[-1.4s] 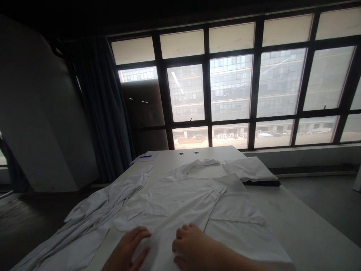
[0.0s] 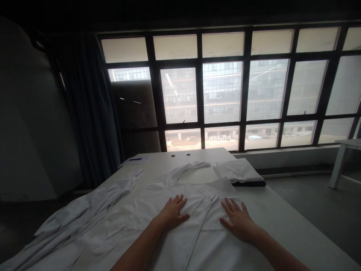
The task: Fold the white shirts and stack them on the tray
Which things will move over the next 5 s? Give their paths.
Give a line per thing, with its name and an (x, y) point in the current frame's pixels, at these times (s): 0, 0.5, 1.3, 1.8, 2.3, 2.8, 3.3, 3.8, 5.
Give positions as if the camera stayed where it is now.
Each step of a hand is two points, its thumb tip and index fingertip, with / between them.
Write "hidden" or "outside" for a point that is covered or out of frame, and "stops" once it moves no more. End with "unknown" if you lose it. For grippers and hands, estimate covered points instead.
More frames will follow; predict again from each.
white long-sleeved shirt: (186, 222) (189, 226) (190, 229) (189, 231) (189, 235) (186, 233) (189, 235) (188, 231) (188, 230)
left hand: (190, 217)/(188, 200) (185, 232)/(181, 210) (179, 208)/(175, 195) (151, 213)/(150, 201) (148, 237)/(147, 216) outside/(206, 236) outside/(180, 251) (153, 194)/(152, 194) (167, 190)/(164, 190)
right hand: (220, 218)/(222, 203) (222, 222)/(224, 212) (224, 209)/(227, 197) unknown

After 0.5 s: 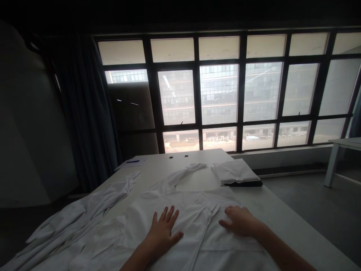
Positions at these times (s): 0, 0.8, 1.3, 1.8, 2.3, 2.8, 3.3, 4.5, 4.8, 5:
white long-sleeved shirt: (186, 227) (188, 230) (187, 233) (187, 236) (183, 235) (187, 236) (186, 233) stops
left hand: (183, 233)/(179, 211) (176, 209)/(173, 197) (149, 215)/(148, 203) (145, 239)/(145, 218) outside/(204, 237) outside/(178, 252) (151, 195)/(150, 196) (164, 191)/(162, 191) unknown
right hand: (219, 222)/(221, 212) (221, 210)/(224, 197) unknown

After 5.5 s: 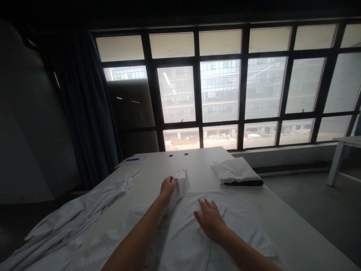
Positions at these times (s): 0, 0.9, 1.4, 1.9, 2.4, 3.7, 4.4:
white long-sleeved shirt: (184, 232) (178, 237) (183, 232) (183, 236) (180, 233) (175, 232) (175, 231)
left hand: (178, 181)/(176, 180) (144, 201)/(139, 206) (143, 204)/(141, 197) (142, 202)/(141, 197) (140, 201)/(140, 199) (135, 204)/(137, 201) (155, 217)/(155, 200)
right hand: (195, 213)/(197, 201) (184, 243)/(181, 211) (192, 211)/(187, 197) (220, 214)/(199, 220) outside (170, 200)/(169, 196) (167, 209)/(170, 195)

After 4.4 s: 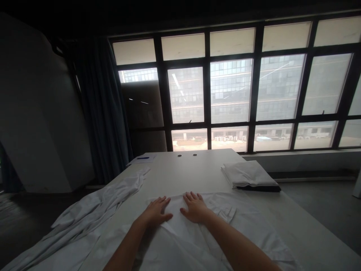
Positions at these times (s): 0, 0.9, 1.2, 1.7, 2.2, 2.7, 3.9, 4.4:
white long-sleeved shirt: (190, 232) (193, 228) (191, 222) (193, 223) (193, 224) (192, 224) (195, 224) (195, 224)
left hand: (169, 216)/(168, 199) (156, 243)/(158, 218) (157, 224)/(157, 206) (180, 244)/(186, 232) outside outside (193, 261)/(192, 223) (193, 258)/(193, 222)
right hand: (181, 209)/(183, 195) (233, 229)/(236, 213) (224, 211)/(226, 199) (221, 240)/(221, 234) (221, 261)/(222, 258) outside/(232, 257) (213, 237)/(210, 236) (217, 229)/(213, 231)

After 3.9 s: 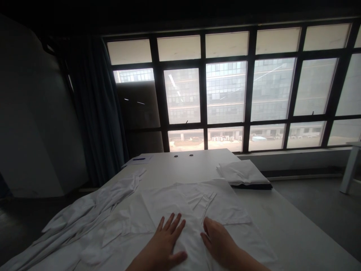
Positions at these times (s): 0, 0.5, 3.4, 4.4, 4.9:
white long-sleeved shirt: (189, 222) (189, 222) (188, 219) (184, 217) (183, 217)
left hand: (186, 258)/(186, 221) (186, 255)/(187, 220) (153, 247)/(156, 223) outside/(188, 258) unknown
right hand: (206, 234)/(204, 233) (210, 226)/(206, 228) outside/(207, 266) outside/(195, 267) (264, 248)/(254, 244)

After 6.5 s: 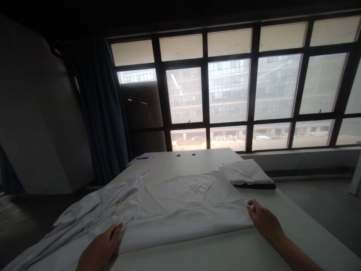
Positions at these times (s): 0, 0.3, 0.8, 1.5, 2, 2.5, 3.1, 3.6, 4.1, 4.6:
white long-sleeved shirt: (187, 209) (187, 210) (187, 210) (188, 209) (188, 208) (187, 207) (186, 207) (186, 207) (188, 209) (188, 218)
left hand: (121, 226)/(121, 236) (125, 229)/(121, 238) (122, 230)/(122, 232) (177, 211)/(175, 214) (173, 210)/(173, 213) (190, 231)/(193, 212) (192, 236)/(191, 211) (179, 230)/(177, 206) (143, 223)/(141, 208) (135, 234)/(140, 216)
right hand: (249, 208)/(249, 207) (250, 208)/(249, 209) (251, 207)/(249, 204) (249, 206)/(247, 205) (250, 206)/(247, 208) (250, 206)/(248, 207) (204, 217)/(200, 211) (201, 225)/(203, 205) (236, 213)/(235, 200) (244, 225)/(241, 209)

